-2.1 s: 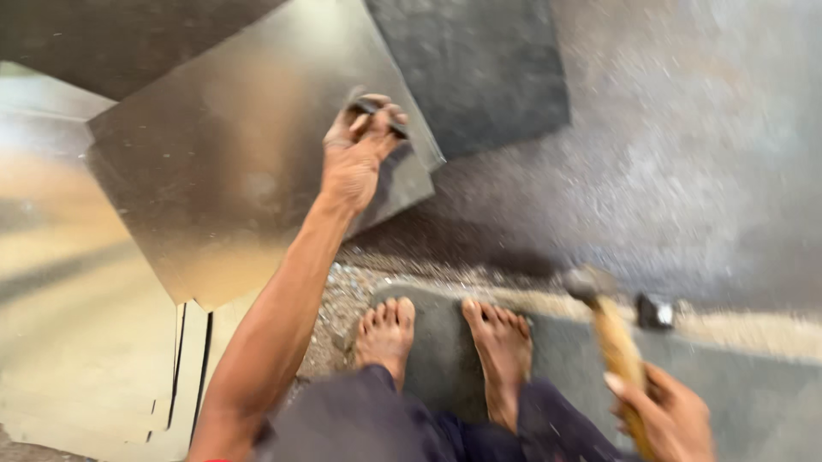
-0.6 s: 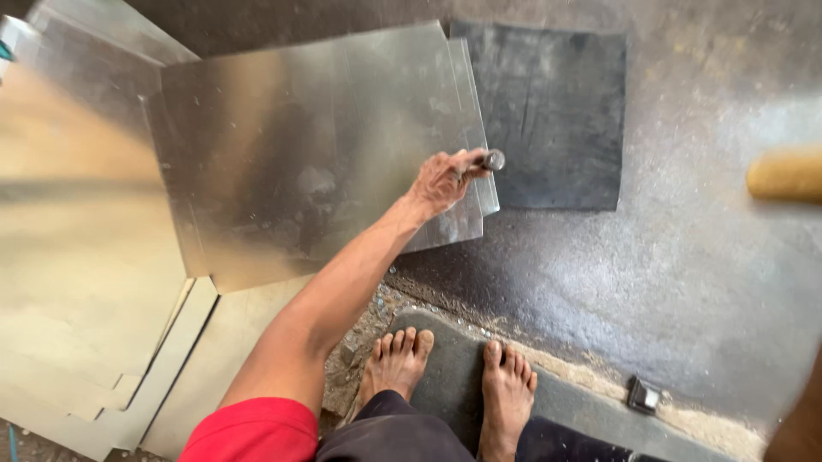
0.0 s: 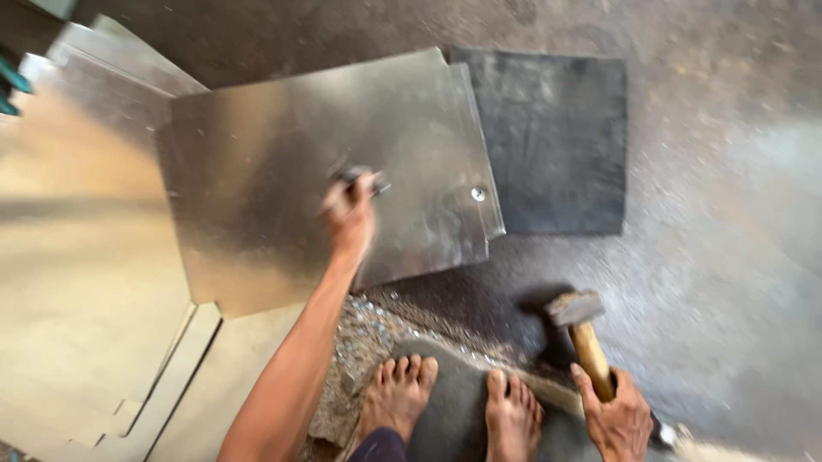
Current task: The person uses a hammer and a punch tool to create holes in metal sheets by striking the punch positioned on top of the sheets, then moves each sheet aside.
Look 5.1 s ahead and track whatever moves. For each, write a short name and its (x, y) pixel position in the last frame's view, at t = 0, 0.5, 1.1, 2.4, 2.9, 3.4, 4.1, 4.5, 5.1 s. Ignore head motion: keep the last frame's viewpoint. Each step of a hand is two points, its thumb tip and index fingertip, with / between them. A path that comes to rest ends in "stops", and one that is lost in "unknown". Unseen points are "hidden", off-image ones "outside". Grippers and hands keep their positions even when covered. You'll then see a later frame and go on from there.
wooden-handled hammer: (587, 346) (605, 329) (727, 193) (574, 281) (574, 281) (586, 289) (560, 284) (534, 260) (526, 202)
steel punch: (361, 181) (481, 156) (490, 177) (371, 95) (432, 113) (454, 141) (465, 143) (469, 153) (463, 140)
notched metal sheet pair: (327, 180) (327, 180) (327, 180) (492, 53) (568, 43) (581, 81) stops
left hand: (374, 173)/(378, 173) (490, 165)/(490, 155) (483, 183)/(487, 167) (376, 108)/(374, 118) (446, 106)/(444, 106) (471, 144)/(472, 128) (474, 150)/(471, 131) (472, 161)/(472, 145) (460, 147)/(467, 138)
right hand: (574, 350)/(602, 356) (592, 367)/(613, 372) (505, 352)/(515, 348) (558, 168)/(552, 165) (470, 258)/(464, 242) (582, 320)/(611, 314) (562, 316)/(547, 324) (544, 293)/(535, 308) (508, 323)/(520, 325)

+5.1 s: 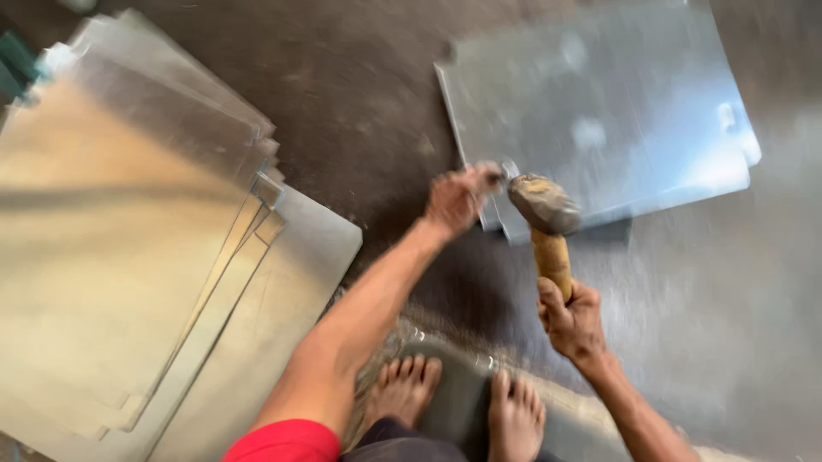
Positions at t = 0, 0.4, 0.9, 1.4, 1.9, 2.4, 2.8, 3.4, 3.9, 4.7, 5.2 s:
wooden-handled hammer: (550, 244) (595, 329) (584, 294) (584, 294) (584, 294) (584, 294) (611, 337) (604, 316) outside (645, 352) (645, 352)
steel punch: (492, 177) (496, 235) (498, 331) (498, 331) (498, 331) (510, 320) (523, 161) (523, 172) (530, 183) (258, 252) (243, 232)
notched metal sheet pair: (597, 122) (625, 107) (574, 46) (467, 25) stops
notched metal sheet pair: (116, 250) (116, 250) (116, 250) (116, 250) (254, 220) (370, 180) (370, 180) (370, 180) (370, 180) (366, 187) (357, 191)
left hand: (492, 184)/(500, 177) (495, 226)/(483, 202) (431, 110)/(435, 99) (231, 151)/(181, 151) (382, 258)/(383, 209) (514, 320)/(527, 313) (537, 166)/(541, 156) (519, 182)/(530, 170) (525, 189)/(540, 180) (262, 251)/(254, 240) (255, 239)/(250, 238)
right hand: (517, 361)/(528, 364) (592, 359)/(615, 367) (584, 154)/(588, 156) (448, 233)/(454, 199) (407, 194)/(409, 187) (570, 238)/(578, 230) (606, 381)/(640, 370) (599, 352)/(585, 366) (518, 381)/(536, 381) (522, 222)/(554, 198) (497, 224)/(516, 205)

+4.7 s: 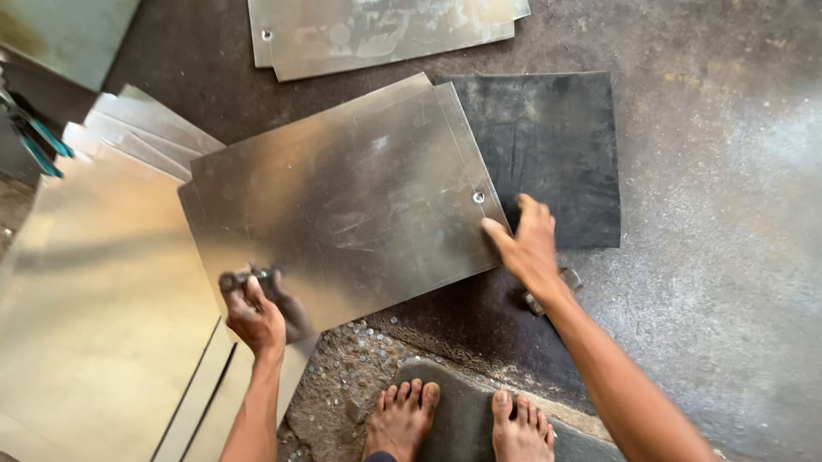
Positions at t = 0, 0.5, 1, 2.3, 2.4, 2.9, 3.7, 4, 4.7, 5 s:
wooden-handled hammer: (559, 293) (559, 293) (559, 293) (559, 293) (559, 293) (593, 300) (733, 148) (558, 204) (544, 293) (544, 293)
steel punch: (247, 278) (233, 261) (477, 208) (437, 255) (428, 218) (475, 178) (460, 200) (463, 195) (445, 321) (445, 321)
notched metal sheet pair: (344, 205) (337, 210) (563, 138) (576, 148) (576, 148) (576, 148) (576, 148) (576, 148) (565, 131) (519, 96)
left hand: (248, 276)/(239, 267) (241, 266)/(237, 266) (464, 206)/(465, 205) (454, 266)/(454, 258) (448, 227)/(449, 218) (476, 184)/(479, 175) (470, 201)/(475, 188) (469, 198)/(481, 182) (465, 148)/(451, 135) (411, 97)/(413, 90)
right hand: (495, 224)/(524, 198) (473, 228)/(491, 208) (671, 174)/(711, 136) (572, 248)/(569, 255) (589, 281)/(598, 279) (596, 364)/(606, 363) (532, 352)/(541, 345) (509, 379)/(525, 363) (607, 250)/(623, 254) (567, 191)/(563, 193)

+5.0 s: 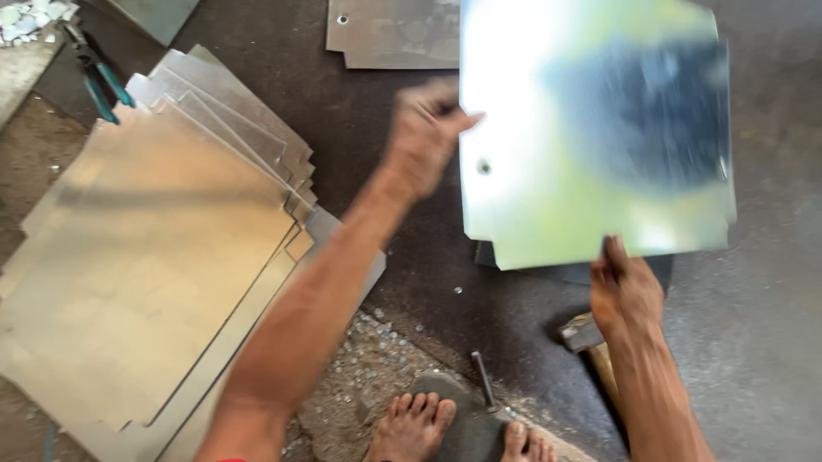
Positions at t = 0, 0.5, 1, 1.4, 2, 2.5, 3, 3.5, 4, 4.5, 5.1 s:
wooden-handled hammer: (597, 362) (597, 362) (597, 362) (597, 362) (630, 359) (603, 370) (794, 314) (638, 384) outside (619, 375) (629, 372)
steel punch: (484, 381) (484, 381) (484, 381) (517, 397) (564, 201) (557, 215) (546, 229) (426, 225) (532, 238) (446, 222) (287, 279)
notched metal sheet pair: (597, 135) (472, 110) stops
notched metal sheet pair: (141, 263) (141, 263) (258, 258) (402, 211) (391, 226) (391, 226) (391, 226) (391, 226) (391, 226) (391, 226) (400, 217)
left hand: (477, 116)/(479, 108) (221, 186)/(179, 180) (398, 322)/(371, 253) (496, 382)/(509, 377) (545, 205)/(556, 189) (539, 212)/(554, 204) (538, 226)/(549, 217) (440, 212)/(437, 199) (531, 225)/(542, 219) (458, 207)/(462, 206) (292, 269)/(291, 260)
right hand: (622, 233)/(616, 233) (460, 271)/(470, 224) (402, 255)/(404, 246) (547, 222)/(549, 211) (620, 396)/(654, 386) (594, 409)/(587, 415) (535, 393)/(546, 392) (624, 403)/(645, 428) (819, 403)/(734, 346) (613, 408)/(636, 427) (564, 248)/(570, 228)

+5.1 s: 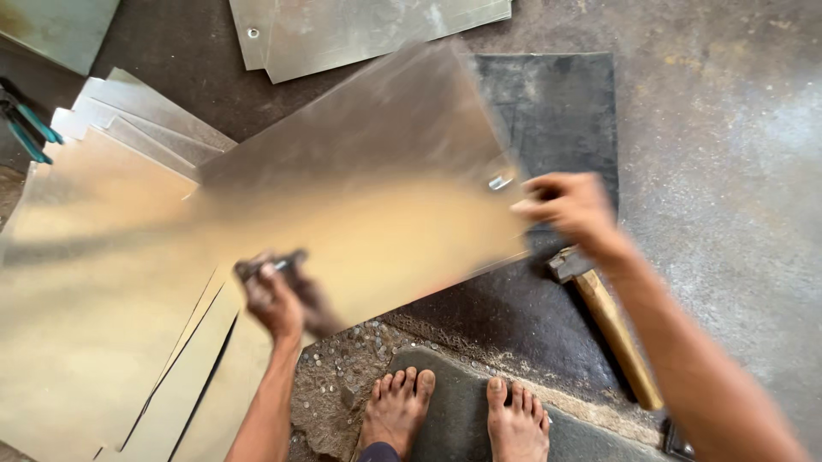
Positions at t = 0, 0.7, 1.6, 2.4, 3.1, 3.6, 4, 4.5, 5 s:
wooden-handled hammer: (608, 318) (608, 318) (619, 303) (604, 231) (603, 317) (592, 257) (528, 254) (554, 282) (554, 282)
steel punch: (263, 267) (446, 150) (480, 172) (460, 193) (439, 224) (453, 178) (470, 182) (395, 265) (395, 265)
notched metal sheet pair: (366, 193) (578, 123) (576, 113) (576, 113) (576, 113) (576, 113) (576, 113) (574, 107) (488, 40)
left hand: (273, 265)/(272, 256) (443, 161)/(442, 148) (479, 180)/(480, 166) (480, 187)/(481, 174) (466, 220)/(467, 214) (467, 190)/(475, 179) (466, 190)/(480, 184) (462, 229)/(447, 203) (398, 97)/(402, 98)
right hand: (533, 202)/(537, 184) (527, 237)/(527, 237) (617, 347)/(656, 343) (528, 348)/(537, 345) (614, 364)/(623, 363) (604, 319)/(585, 331) (532, 297)/(538, 318) (601, 309)/(626, 301) (534, 148)/(535, 139)

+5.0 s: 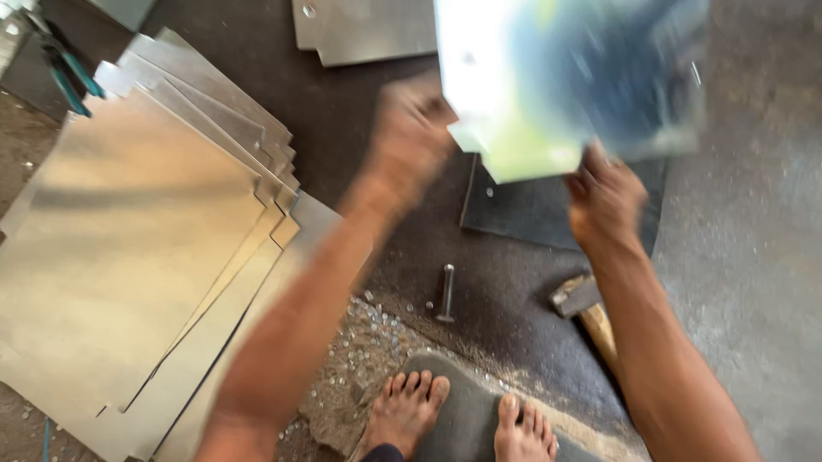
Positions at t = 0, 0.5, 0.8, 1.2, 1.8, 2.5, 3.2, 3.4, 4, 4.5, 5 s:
wooden-handled hammer: (596, 327) (596, 327) (596, 327) (596, 327) (596, 327) (653, 349) (793, 271) (708, 333) (652, 374) stops
steel punch: (447, 293) (447, 293) (447, 293) (447, 293) (539, 228) (566, 190) (546, 205) (552, 190) (284, 303) (558, 217) (530, 191)
notched metal sheet pair: (572, 71) (481, 62) stops
notched metal sheet pair: (122, 250) (122, 250) (207, 242) (335, 214) (413, 228) (413, 228) (413, 228) (413, 228) (408, 225) (682, 160) (648, 160)
left hand: (462, 111)/(465, 113) (301, 195)/(260, 183) (363, 273)/(330, 230) (457, 309)/(480, 282) (528, 250)/(530, 242) (545, 188)/(557, 175) (550, 208)/(563, 192) (551, 202)/(551, 198) (283, 302)/(276, 291) (529, 219)/(532, 213) (511, 193)/(512, 182)
right hand: (583, 177)/(585, 167) (438, 247)/(440, 217) (364, 232)/(373, 210) (485, 213)/(481, 201) (610, 256)/(614, 243) (636, 402)/(637, 415) (562, 402)/(576, 410) (679, 399)/(679, 430) (507, 270)/(505, 278) (708, 254)/(700, 257) (555, 252)/(546, 258)

